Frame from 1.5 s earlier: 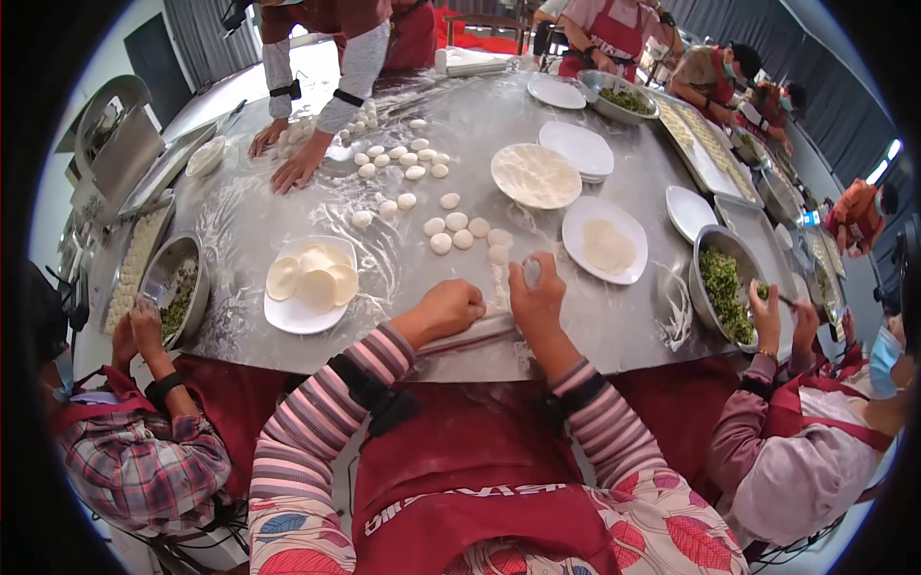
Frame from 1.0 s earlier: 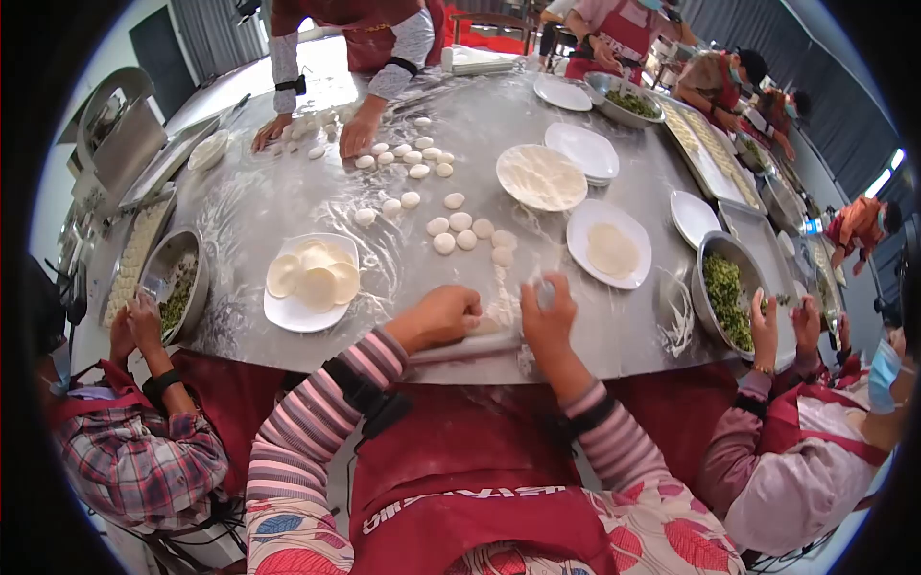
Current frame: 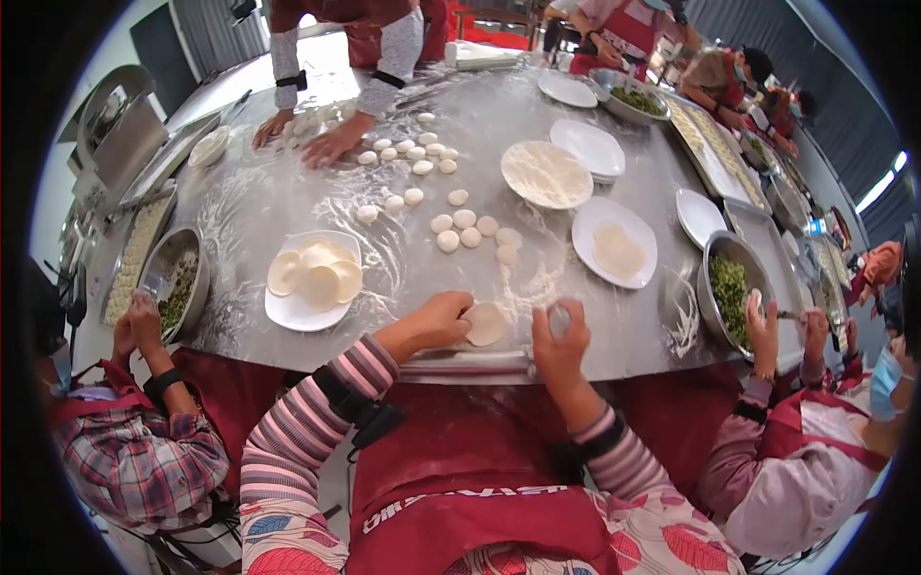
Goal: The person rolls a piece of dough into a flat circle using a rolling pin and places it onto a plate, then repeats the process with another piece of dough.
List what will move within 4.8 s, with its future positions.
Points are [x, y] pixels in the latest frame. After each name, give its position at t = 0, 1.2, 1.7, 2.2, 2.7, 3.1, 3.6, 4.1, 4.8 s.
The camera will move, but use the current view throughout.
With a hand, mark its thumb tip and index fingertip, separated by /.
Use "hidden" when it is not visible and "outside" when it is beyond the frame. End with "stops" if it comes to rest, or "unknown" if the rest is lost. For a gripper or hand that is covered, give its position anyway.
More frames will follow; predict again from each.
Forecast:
metal rolling pin with handle: [468, 365] [471, 350] [453, 367] [465, 358] [468, 361] [478, 369] [485, 376] [482, 372] [478, 341]
round piece of dough: [484, 323] [496, 323] [328, 256] [320, 258] stops
round piece of dough: [508, 253] [508, 253] [508, 253] [508, 253] [490, 281] [473, 307] [470, 312] [485, 337] [486, 319]
round piece of dough: [367, 214] [367, 214] [367, 214] [387, 197] [408, 244] stops
round piece of dough: [393, 204] [393, 204] [393, 204] [411, 190] [427, 250] stops
round piece of dough: [413, 196] [413, 196] [413, 196] [434, 188] [443, 233] stops
left hand: [471, 321]/[469, 319] [476, 321]/[470, 318] [316, 246]/[308, 235] [439, 196]/[420, 181] [518, 248]/[520, 216] [488, 294]/[488, 266] [475, 319]/[463, 305] [487, 333]/[480, 322] [476, 318]/[471, 317]
right hand: [537, 309]/[555, 302] [532, 295]/[550, 287] [537, 321]/[554, 316] [537, 323]/[554, 315] [535, 318]/[552, 310] [539, 323]/[558, 314] [542, 325]/[562, 318] [539, 318]/[554, 314] [524, 272]/[540, 266]

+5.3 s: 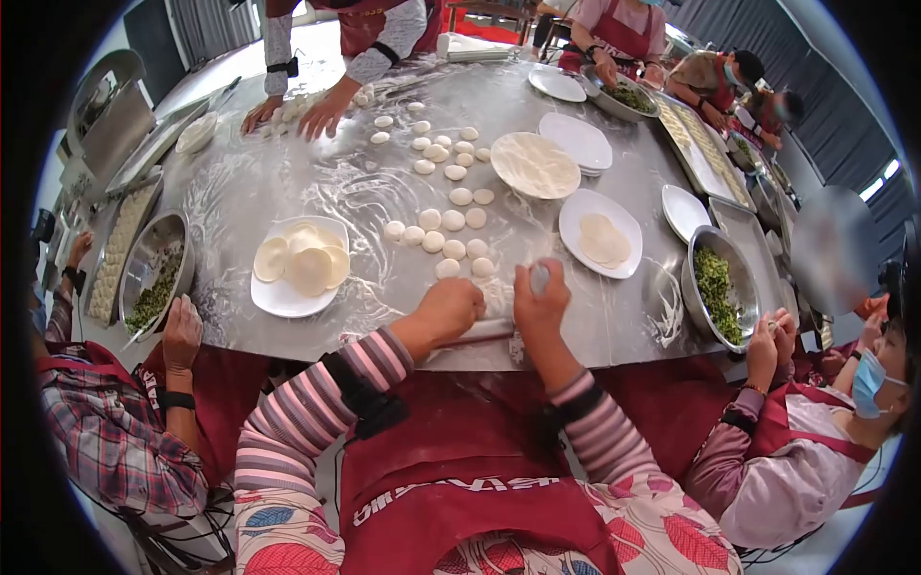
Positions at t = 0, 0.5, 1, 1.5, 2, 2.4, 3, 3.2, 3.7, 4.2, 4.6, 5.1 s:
metal rolling pin with handle: [472, 332] [471, 333] [468, 322] [474, 323] [473, 330] [469, 326] [460, 353] [460, 359] [473, 317] [468, 314] [468, 331] [447, 361]
round piece of dough: [488, 309] [484, 308] [482, 296] [476, 299] [472, 304] [478, 302] [466, 313] [492, 302] [488, 295] [487, 287] [480, 308] [433, 296]
left hand: [479, 311]/[475, 305] [468, 309]/[462, 307] [464, 306]/[460, 303] [472, 303]/[467, 298] [470, 304]/[463, 302] [474, 300]/[462, 298] [460, 302]/[452, 295] [489, 296]/[482, 290] [481, 303]/[469, 302] [480, 290]/[473, 288] [471, 305]/[465, 302] [432, 303]/[429, 289]
right hand: [523, 270]/[540, 265] [520, 268]/[538, 263] [515, 254]/[530, 245] [517, 254]/[534, 247] [519, 265]/[537, 257] [511, 260]/[529, 251] [530, 303]/[547, 297] [531, 322]/[547, 317] [519, 257]/[535, 251] [514, 251]/[530, 244] [524, 268]/[539, 261] [533, 319]/[548, 315]

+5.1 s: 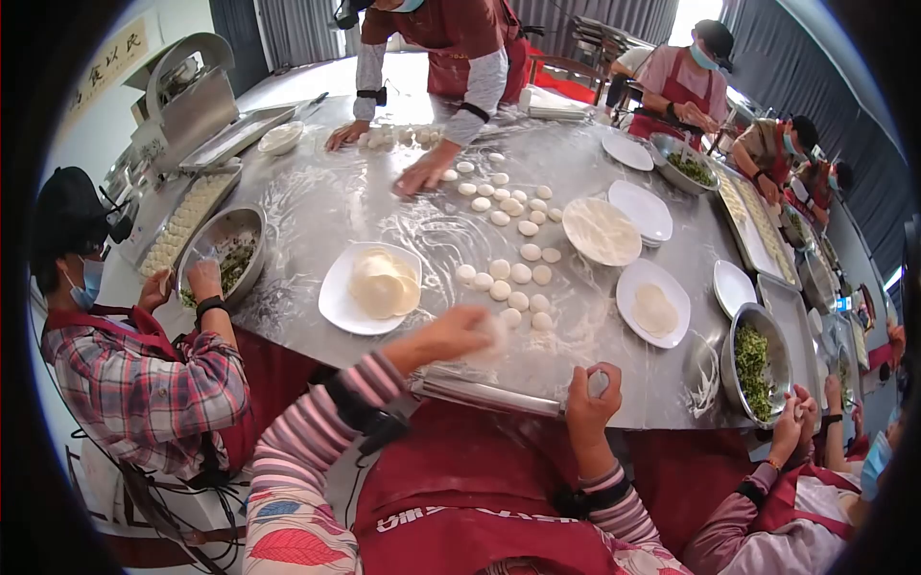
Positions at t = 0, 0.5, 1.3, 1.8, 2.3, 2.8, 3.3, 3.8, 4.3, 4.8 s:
metal rolling pin with handle: [492, 397] [505, 398] [514, 368] [507, 391] [505, 390] [508, 387] [509, 390] [511, 382] [519, 371] [522, 361]
round piece of dough: [489, 336] [382, 253] stops
round piece of dough: [543, 321] [539, 318] [524, 350] [518, 368] [520, 367] [526, 368] [527, 366] [530, 368] [532, 357] [539, 346]
left hand: [489, 341]/[488, 328] [527, 313]/[534, 304] [524, 350]/[521, 345] [519, 353]/[517, 349] [516, 349]/[514, 343] [522, 353]/[517, 351] [520, 348]/[516, 346] [525, 360]/[521, 356] [529, 351]/[524, 346] [534, 343]/[530, 339]
right hand: [578, 371]/[593, 369] [578, 369]/[593, 369] [573, 319]/[589, 318] [576, 345]/[592, 341] [574, 353]/[593, 348] [576, 349]/[592, 348] [576, 355]/[593, 351] [577, 343]/[593, 339] [576, 319]/[592, 317] [572, 307]/[588, 303]

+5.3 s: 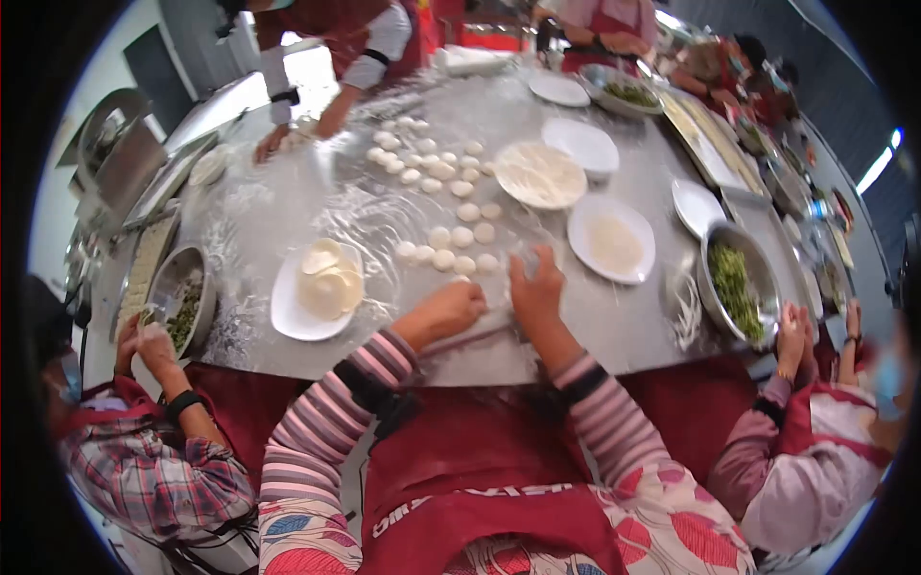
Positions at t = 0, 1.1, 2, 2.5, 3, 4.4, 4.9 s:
metal rolling pin with handle: [469, 332] [468, 372] [474, 345] [472, 363] [468, 360] [479, 346] [481, 334]
round piece of dough: [491, 305] [322, 256] stops
round piece of dough: hidden [470, 293] [483, 324] [488, 331] [491, 331] [500, 321] [501, 312]
left hand: [486, 307]/[479, 306] [466, 289]/[455, 286] [485, 317]/[482, 313] [473, 323]/[470, 318] [476, 325]/[475, 323] [488, 325]/[485, 323] [494, 313]/[490, 307]
right hand: [514, 258]/[530, 249] [537, 326]/[553, 321] [522, 278]/[538, 273] [534, 304]/[552, 298] [532, 298]/[548, 292] [526, 280]/[544, 273] [518, 265]/[535, 259]

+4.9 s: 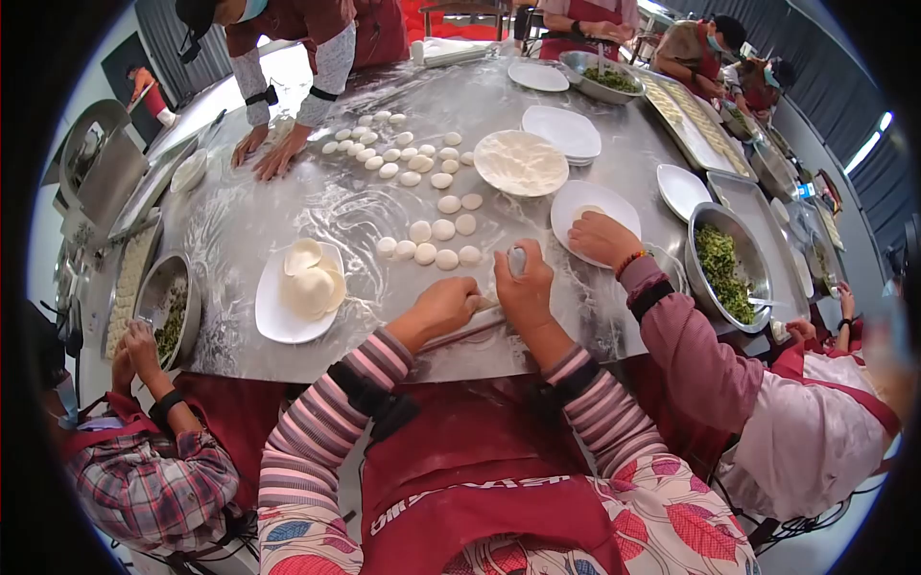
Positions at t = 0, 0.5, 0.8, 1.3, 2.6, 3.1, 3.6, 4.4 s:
metal rolling pin with handle: [463, 326] [462, 331] [455, 343] [437, 365] [459, 357] [456, 355] [459, 328] [463, 331]
round piece of dough: [484, 303] [489, 300] [477, 316] [386, 304] [302, 256] stops
round piece of dough: [386, 247] [386, 247] [386, 247] [386, 247] [482, 325] [477, 324] [480, 304] [481, 307]
left hand: [477, 305]/[472, 298] [470, 304]/[472, 300] [465, 315]/[466, 311] [375, 306]/[371, 281] [473, 308]/[469, 304] [467, 319]/[465, 314] [472, 303]/[468, 298] [477, 308]/[474, 302]
right hand: [499, 254]/[515, 248] [501, 258]/[517, 251] [510, 274]/[526, 266] [519, 306]/[533, 298] [516, 298]/[534, 291] [513, 292]/[531, 284] [501, 261]/[520, 251] [507, 263]/[524, 255]

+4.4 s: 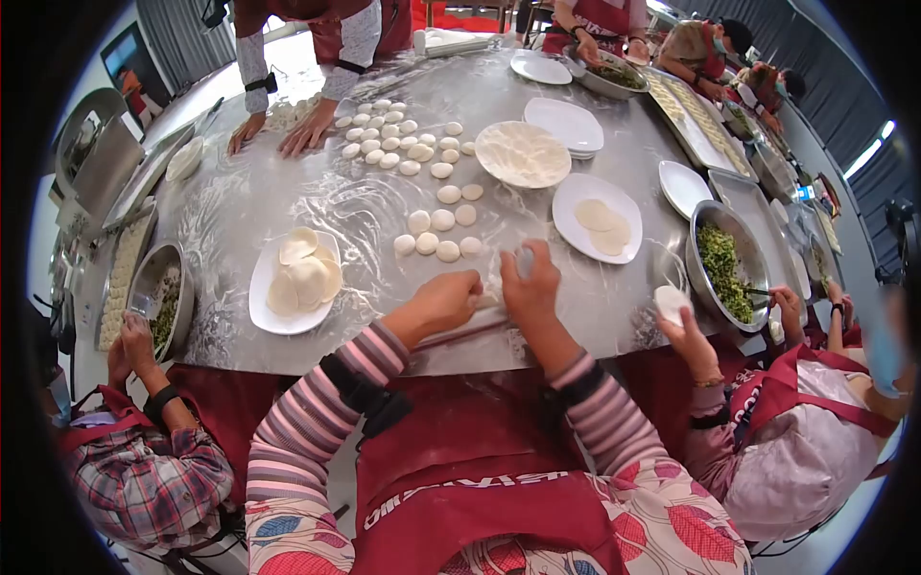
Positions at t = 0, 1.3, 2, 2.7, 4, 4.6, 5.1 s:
metal rolling pin with handle: [463, 325] [463, 322] [453, 360] [451, 359] [455, 356] [459, 324] [458, 356]
round piece of dough: [482, 300] [486, 296] [474, 324] [266, 266] stops
round piece of dough: [471, 246] [471, 246] [471, 246] [468, 247] [475, 320] [482, 294] [478, 319]
left hand: [477, 301]/[474, 295] [474, 296]/[473, 289] [466, 333]/[462, 318] [450, 251]/[453, 244] [463, 306]/[460, 299] [473, 298]/[470, 291] [469, 310]/[463, 302]
right hand: [509, 255]/[527, 248] [506, 254]/[523, 247] [522, 303]/[537, 297] [522, 303]/[538, 297] [516, 294]/[535, 281] [504, 247]/[519, 238] [521, 293]/[540, 284]

